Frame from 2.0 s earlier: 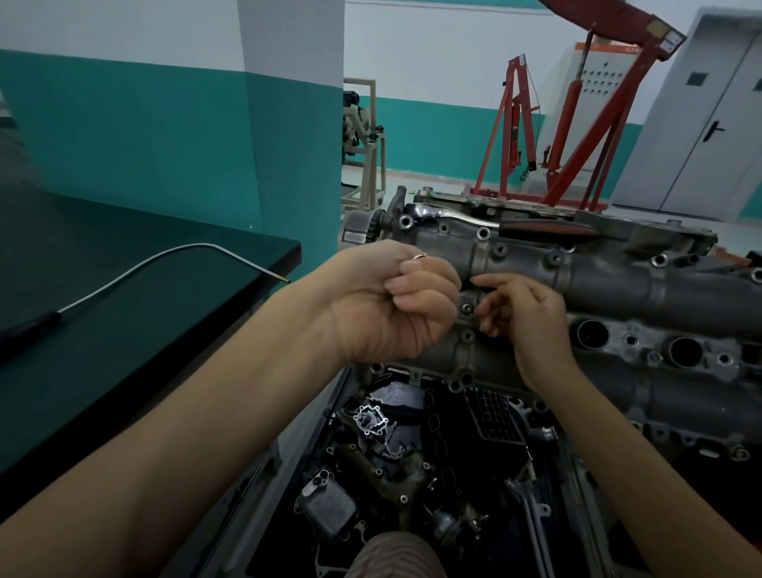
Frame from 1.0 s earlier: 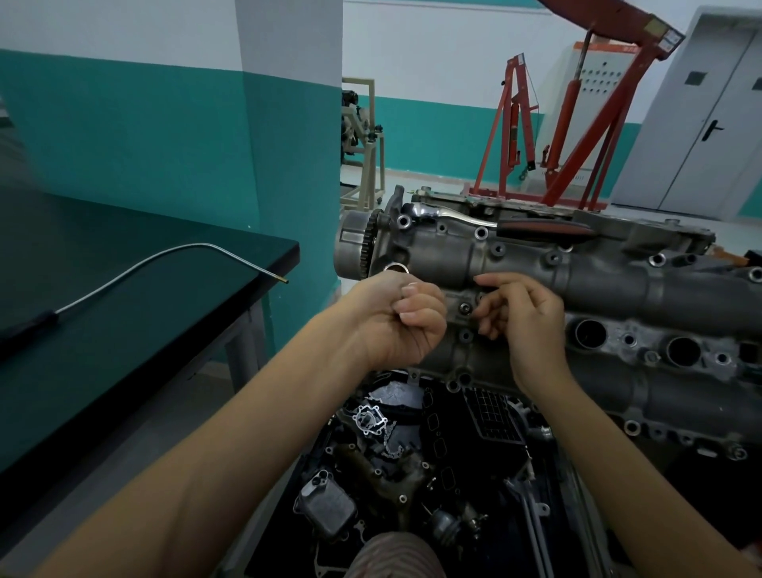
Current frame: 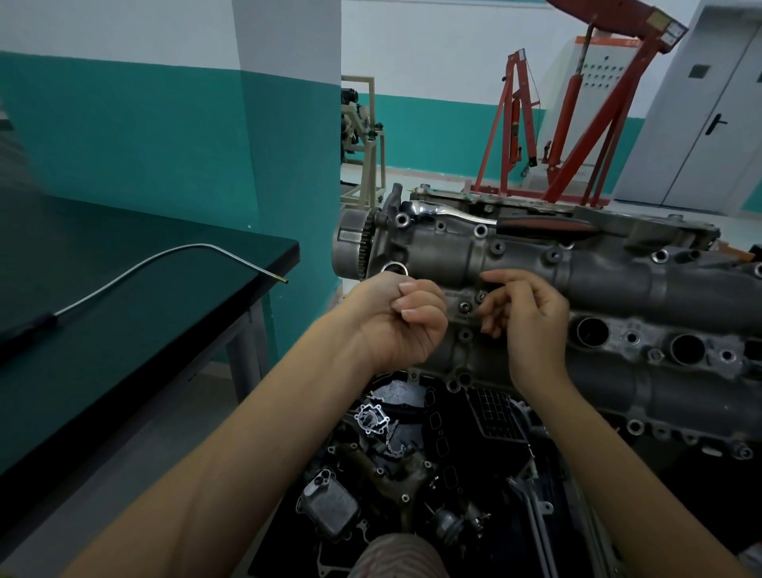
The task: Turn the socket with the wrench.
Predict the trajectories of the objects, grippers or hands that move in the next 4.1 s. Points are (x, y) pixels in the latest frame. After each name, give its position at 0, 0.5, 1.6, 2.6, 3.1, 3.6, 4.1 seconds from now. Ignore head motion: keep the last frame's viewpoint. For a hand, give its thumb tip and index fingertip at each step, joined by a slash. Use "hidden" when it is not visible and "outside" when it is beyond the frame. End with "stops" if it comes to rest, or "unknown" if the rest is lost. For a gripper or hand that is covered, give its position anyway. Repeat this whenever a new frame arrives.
chrome socket with extension bar: hidden hidden (406, 288) (425, 294) (435, 298) hidden hidden
left hand: (425, 302)/(401, 285) (422, 292)/(399, 273) (426, 305)/(400, 290) (443, 307)/(439, 290) (461, 284)/(423, 295) (408, 306)/(438, 280) (414, 307)/(444, 273)
right hand: (508, 289)/(483, 279) (511, 292)/(487, 282) (420, 301)/(438, 305) (421, 310)/(419, 302) (421, 309)/(430, 313) (419, 303)/(425, 298) (420, 301)/(424, 296)

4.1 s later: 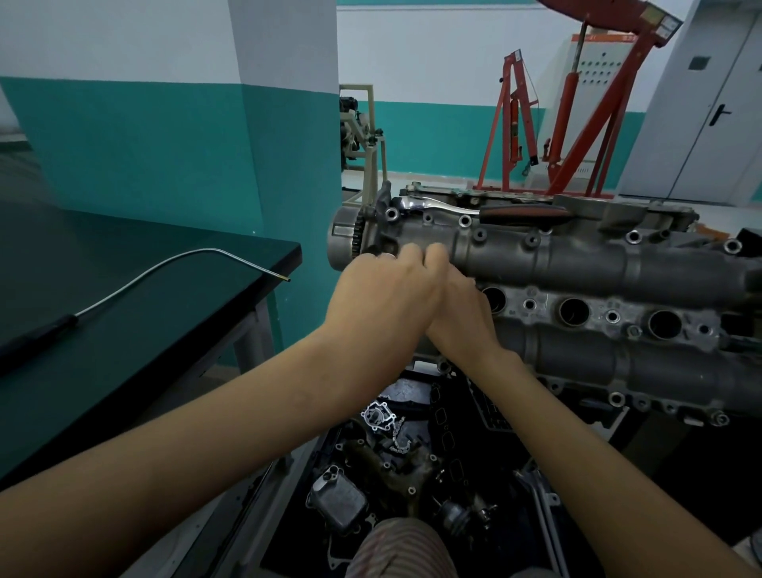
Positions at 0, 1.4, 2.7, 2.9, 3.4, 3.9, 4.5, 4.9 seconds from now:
left hand: (401, 290)/(427, 257) (395, 266)/(391, 277) (406, 280)/(416, 262) (394, 278)/(412, 261) (444, 277)/(412, 257) (400, 276)/(405, 255) (441, 282)/(401, 265) (439, 260)/(375, 286)
right hand: (410, 288)/(414, 284) (405, 297)/(423, 287) (414, 290)/(407, 282) (408, 291)/(413, 279) (416, 292)/(408, 278) (412, 289)/(407, 259) (411, 297)/(413, 276) (455, 288)/(446, 260)

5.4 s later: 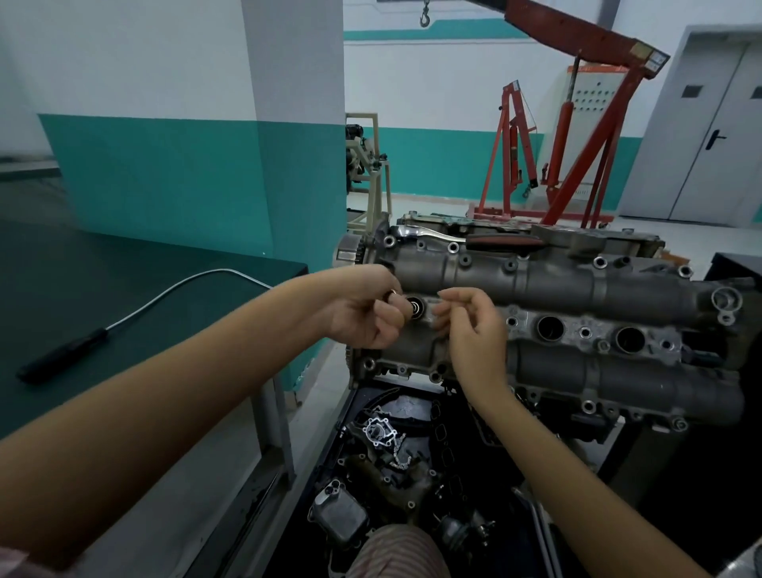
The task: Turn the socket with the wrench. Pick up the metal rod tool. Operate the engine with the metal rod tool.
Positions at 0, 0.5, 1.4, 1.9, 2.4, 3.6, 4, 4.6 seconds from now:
chrome socket with extension bar: (405, 303) (413, 348) (414, 277) (478, 206) (468, 215) (469, 230) stops
flexible metal rod with black handle: (185, 280) (185, 280) (185, 280) (185, 280) (185, 280) (189, 270) (184, 266) (349, 9)
left hand: (399, 302)/(406, 298) (431, 358)/(435, 369) (387, 304)/(383, 328) (430, 201)/(441, 194) (438, 213)/(438, 222) (147, 293)/(137, 301) (135, 318)/(113, 327) (349, 229)/(332, 221)
right hand: (453, 311)/(440, 296) (404, 299)/(398, 306) (427, 259)/(416, 269) (500, 221)/(516, 213) (490, 225)/(482, 229) (253, 226)/(263, 238) (253, 283)/(259, 294) (340, 124)/(322, 127)

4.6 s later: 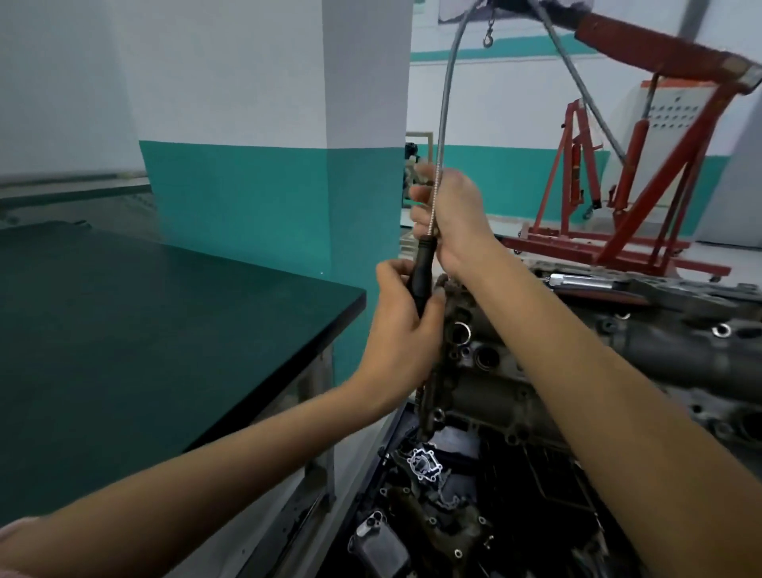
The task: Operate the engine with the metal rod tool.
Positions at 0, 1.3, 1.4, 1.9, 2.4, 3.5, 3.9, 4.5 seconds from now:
flexible metal rod with black handle: (452, 60) (675, 60) (691, 92) (605, 183) (610, 220) (627, 256) (658, 190) outside
left hand: (440, 283)/(426, 276) (523, 191)/(502, 240) (543, 210)/(522, 257) (501, 263)/(499, 298) (507, 268)/(507, 312) (498, 268)/(525, 280) (547, 234)/(576, 254) (512, 334)/(511, 335)
right hand: (433, 171)/(414, 175) (751, 208)/outside (760, 194)/(745, 270) (685, 230)/(675, 286) (701, 251)/(697, 295) (723, 280)/(720, 313) (686, 168)/(677, 186) (721, 142)/(687, 170)

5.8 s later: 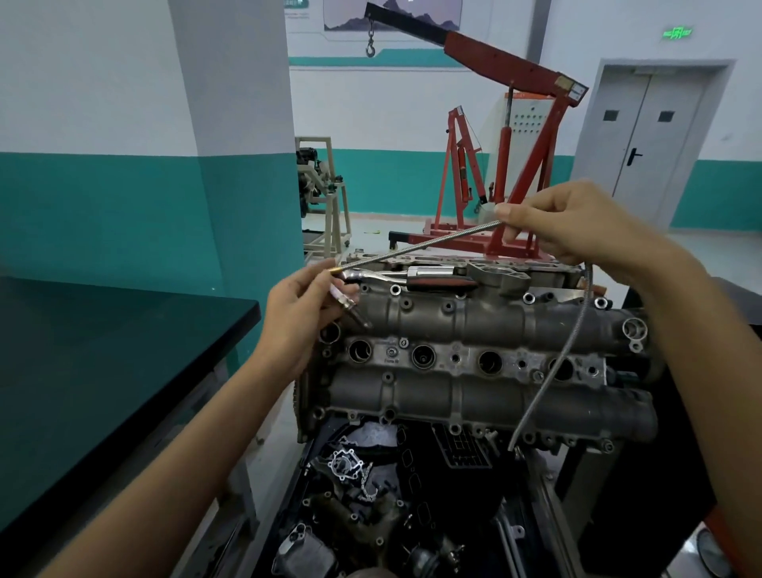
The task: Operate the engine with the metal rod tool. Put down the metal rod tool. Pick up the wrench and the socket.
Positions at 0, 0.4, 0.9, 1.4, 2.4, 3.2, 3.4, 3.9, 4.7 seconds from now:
flexible metal rod with black handle: (542, 223) (536, 215) (498, 221) (298, 203) (112, 296) (107, 323) stops
spark plug: (348, 305) (374, 314) (418, 329) hidden hidden hidden hidden hidden (114, 364)
left hand: (325, 274)/(335, 262) (301, 248)/(314, 242) (472, 335)/(454, 340) (299, 237)/(307, 253) (117, 344)/(97, 349) (121, 355)/(123, 355) (148, 354)/(145, 335) (152, 340)/(135, 331) (161, 377)/(153, 371)
right hand: (495, 204)/(496, 238) (485, 184)/(486, 226) (451, 176)/(433, 196) (332, 276)/(321, 288) (98, 370)/(111, 358) (91, 410)/(89, 416) (126, 407)/(128, 407) (152, 384)/(145, 381) (278, 313)/(258, 318)

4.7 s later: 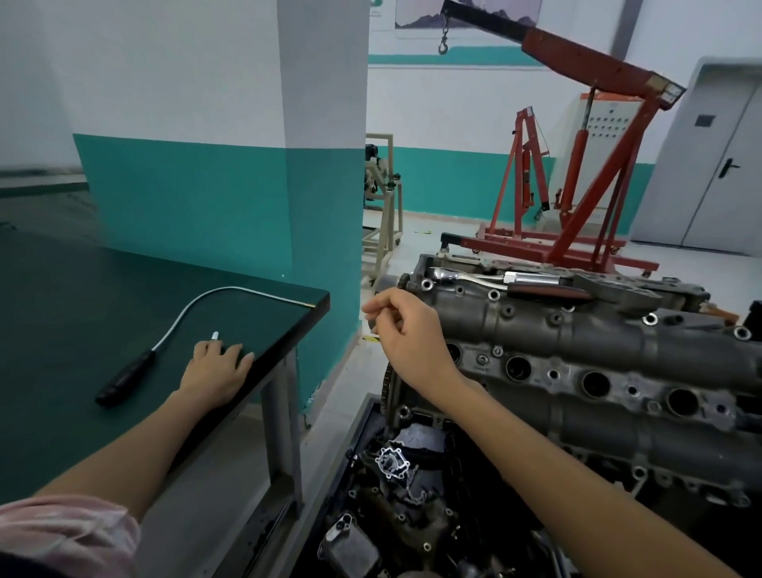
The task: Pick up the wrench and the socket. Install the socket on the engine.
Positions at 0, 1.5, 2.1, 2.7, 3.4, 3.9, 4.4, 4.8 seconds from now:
chrome socket with extension bar: (506, 278) (507, 247) (492, 260) (508, 274) (532, 227) (483, 239) (538, 399) (519, 360)
ratchet wrench with red and black handle: (507, 288) hidden (517, 274) (519, 288) stops
left hand: (248, 355)/(239, 349) (502, 215)/(523, 227) (502, 242)/(503, 244) (490, 275)/(493, 263) (495, 268)/(475, 272) (506, 242)/(517, 229) (573, 406)/(593, 373) (544, 372)/(548, 349)
right hand: (381, 308)/(362, 310) (527, 244)/(523, 268) (521, 281)/(518, 261) (514, 275)/(534, 272) (570, 224)/(586, 250) (520, 325)/(523, 307) (523, 381)/(524, 373) (516, 379)/(531, 358)

